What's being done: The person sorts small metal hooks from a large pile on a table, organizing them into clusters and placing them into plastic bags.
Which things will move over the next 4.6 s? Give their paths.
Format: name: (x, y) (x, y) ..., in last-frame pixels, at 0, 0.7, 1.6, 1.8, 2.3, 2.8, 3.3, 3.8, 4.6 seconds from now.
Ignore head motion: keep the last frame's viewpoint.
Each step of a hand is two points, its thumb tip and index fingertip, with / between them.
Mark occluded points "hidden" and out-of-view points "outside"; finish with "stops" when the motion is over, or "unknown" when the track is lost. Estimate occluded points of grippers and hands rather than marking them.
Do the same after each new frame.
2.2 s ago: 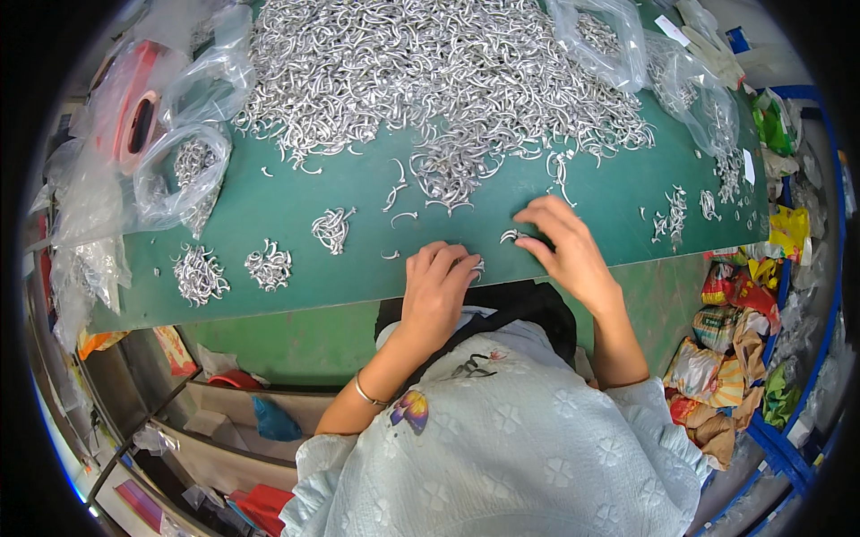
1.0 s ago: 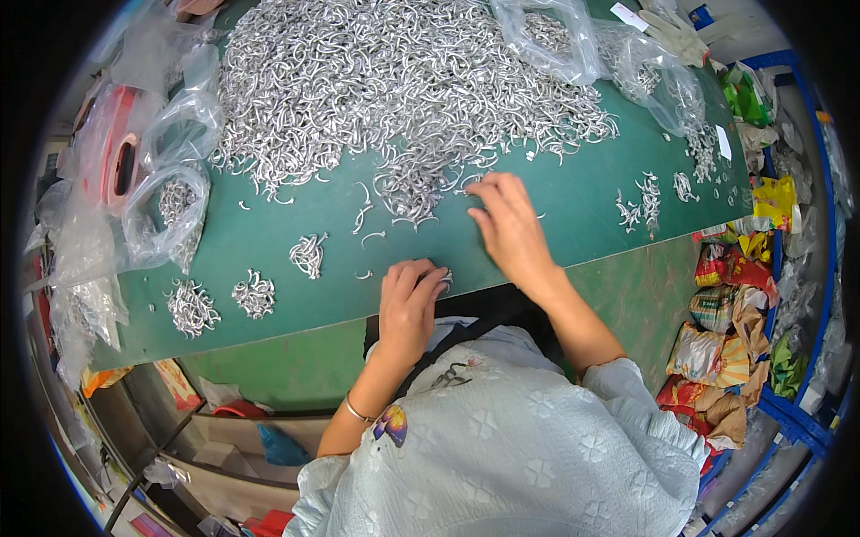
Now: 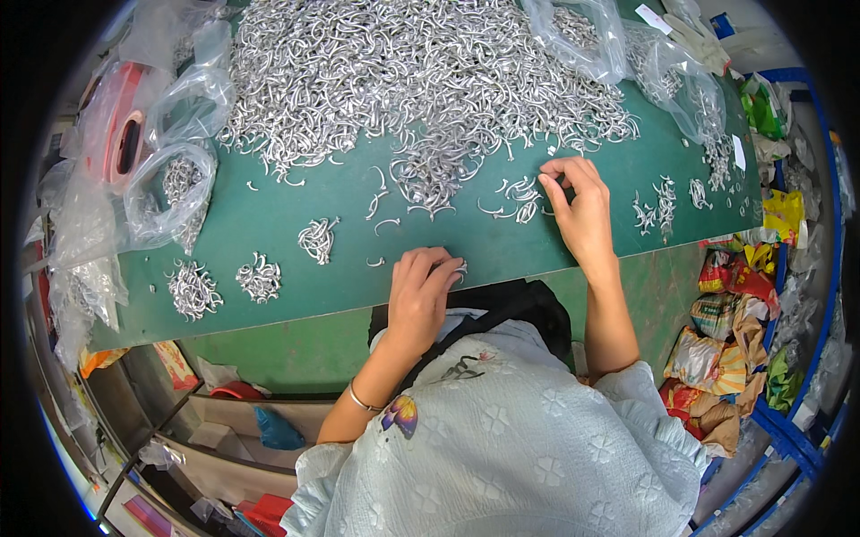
few loose silver hooks: (521, 199) (521, 199) (521, 199) (521, 199) (521, 199) (500, 201) (518, 194) stops
left hand: (453, 277)/(458, 261) (455, 277)/(459, 261) (458, 280)/(468, 259) (452, 274)/(468, 248) (443, 270)/(451, 249) (453, 274)/(460, 255) (461, 276)/(467, 257) (469, 275)/(475, 256) (471, 276)/(479, 260)
right hand: (541, 177)/(548, 170) (521, 160)/(528, 158) (549, 220)/(557, 217) (533, 214)/(543, 211) (540, 197)/(549, 195) (504, 217)/(513, 192) (577, 186)/(580, 175) (556, 189)/(566, 184) (537, 210)/(541, 202)

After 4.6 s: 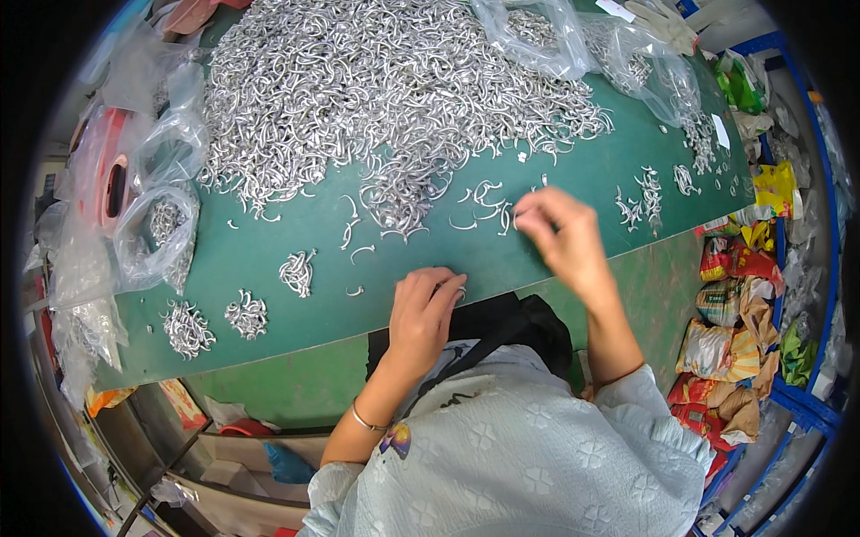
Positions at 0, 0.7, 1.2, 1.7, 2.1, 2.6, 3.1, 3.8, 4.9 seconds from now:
cluster of curved metal hooks: (460, 290) (464, 285) (465, 288) (454, 275) (452, 278) (459, 281) (460, 282) (450, 275) hidden
few loose silver hooks: (493, 207) (493, 207) (495, 203) (498, 200) (498, 200) (505, 212) (508, 211) (513, 211) (515, 218)
right hand: (515, 220)/(518, 212) (490, 247)/(495, 243) (505, 205)/(507, 193) (465, 261)/(467, 252) (473, 264)/(471, 258) (509, 201)/(508, 187) (482, 208)/(488, 204) (469, 256)/(465, 253) (531, 221)/(535, 213)

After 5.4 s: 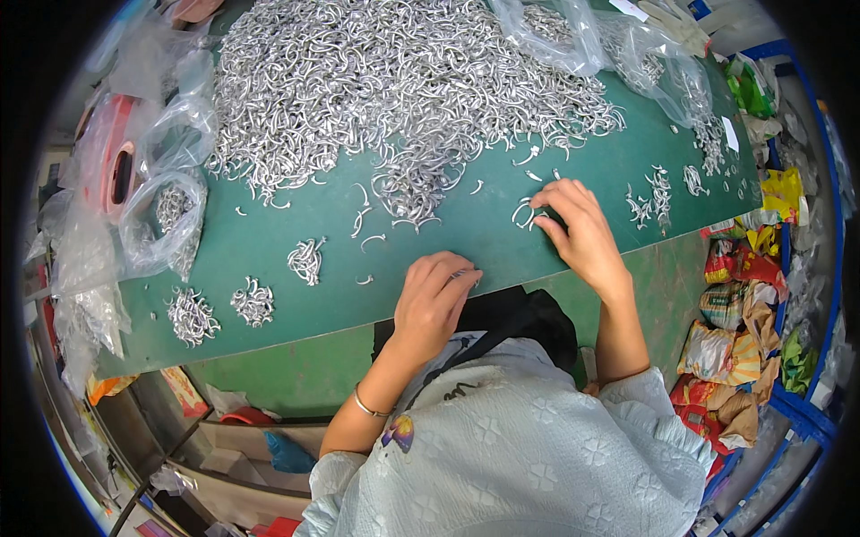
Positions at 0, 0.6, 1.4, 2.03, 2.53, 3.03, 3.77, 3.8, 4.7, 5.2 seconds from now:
cluster of curved metal hooks: (466, 277) (465, 275) (458, 273) (445, 267) (441, 263) (445, 264) (452, 267) (451, 268) (445, 266) (456, 267)
few loose silver hooks: (527, 213) (528, 217) (542, 231) (542, 232) (560, 203) (684, 172) hidden hidden hidden hidden
left hand: (465, 287)/(474, 274) (466, 287)/(475, 274) (461, 286)/(471, 272) (446, 275)/(460, 263) (435, 271)/(448, 259) (433, 268)/(442, 254) (453, 282)/(462, 264) (453, 282)/(462, 264) (451, 282)/(459, 265) (457, 284)/(458, 256)
right hand: (540, 220)/(540, 207) (531, 176)/(533, 175) (536, 243)/(545, 223) (539, 241)/(551, 228) (559, 207)/(568, 204) (686, 176)/(692, 173) (523, 207)/(528, 196) (532, 201)/(536, 191) (542, 206)/(549, 182) (514, 201)/(517, 194)

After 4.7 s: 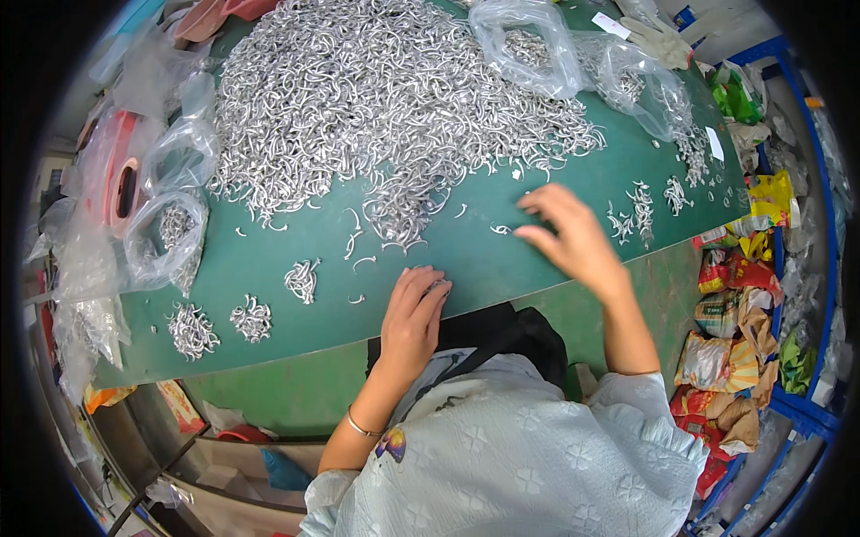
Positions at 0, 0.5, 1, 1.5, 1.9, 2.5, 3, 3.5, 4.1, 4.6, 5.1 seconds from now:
single curved metal hook: hidden hidden hidden (513, 249) (513, 249) (516, 248) (382, 293) (271, 306) stops
left hand: (439, 301)/(446, 284) (445, 302)/(445, 276) (437, 302)/(438, 281) (434, 306)/(439, 290) (460, 334)/(469, 319) (479, 344)/(488, 323) (478, 336)/(485, 324) (461, 334)/(469, 320) (483, 304)/(509, 304) (451, 324)/(470, 333) (257, 300)/(270, 276)
right hand: (526, 226)/(532, 203) (499, 222)/(501, 216) (501, 218)/(502, 214) (532, 217)/(527, 211) (536, 220)/(530, 211) (521, 249)/(520, 237) (389, 285)/(385, 279) (282, 298)/(276, 292) (509, 264)/(512, 245) (437, 307)/(430, 290) (399, 310)/(387, 295)

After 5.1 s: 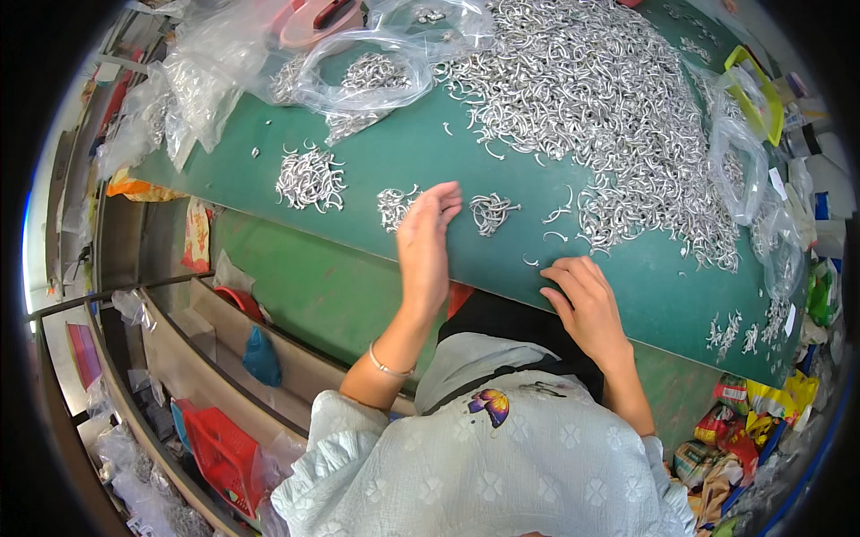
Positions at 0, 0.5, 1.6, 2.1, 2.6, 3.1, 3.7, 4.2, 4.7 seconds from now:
left hand: (429, 197)/(451, 184) (414, 202)/(414, 179) (574, 285)/(591, 270) (633, 287)/(644, 294) (652, 316)/(652, 293) (578, 301)/(600, 281) (573, 301)/(587, 292) (559, 307)/(582, 295) unknown
right hand: (545, 292)/(548, 274) (552, 286)/(556, 273) (570, 320)/(577, 311) (632, 312)/(640, 310) (658, 311)/(664, 307) (681, 287)/(692, 280) (694, 297)/(704, 293) (604, 229)/(606, 206) (695, 220)/(703, 202)

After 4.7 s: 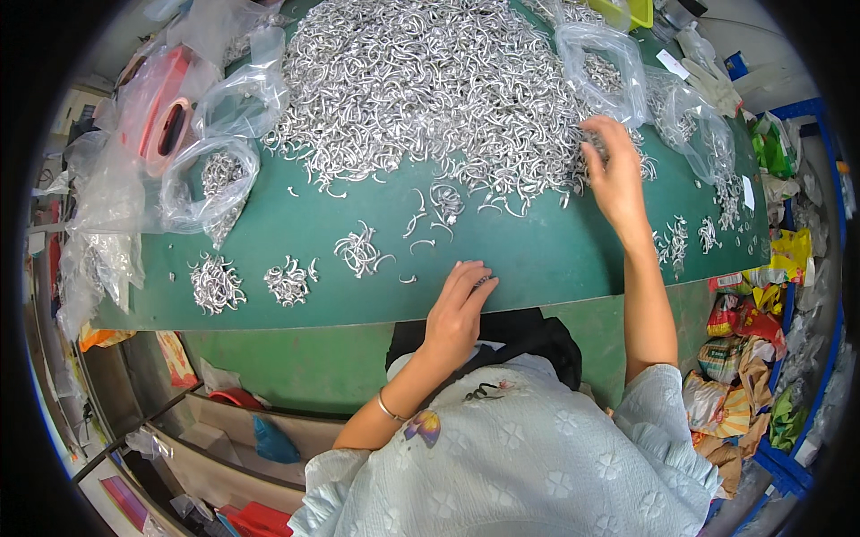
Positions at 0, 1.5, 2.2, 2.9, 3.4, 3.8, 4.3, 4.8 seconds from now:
handful of silver hooks: hidden (539, 209) (539, 226) (525, 229) (530, 204) (540, 217) stops
right hand: (579, 148)/(578, 125) (435, 246)/(422, 222) (557, 237)/(558, 215) (507, 255)/(515, 214) (511, 188)/(510, 174) (517, 182)/(523, 136) (555, 169)/(554, 149) (571, 187)/(576, 164)

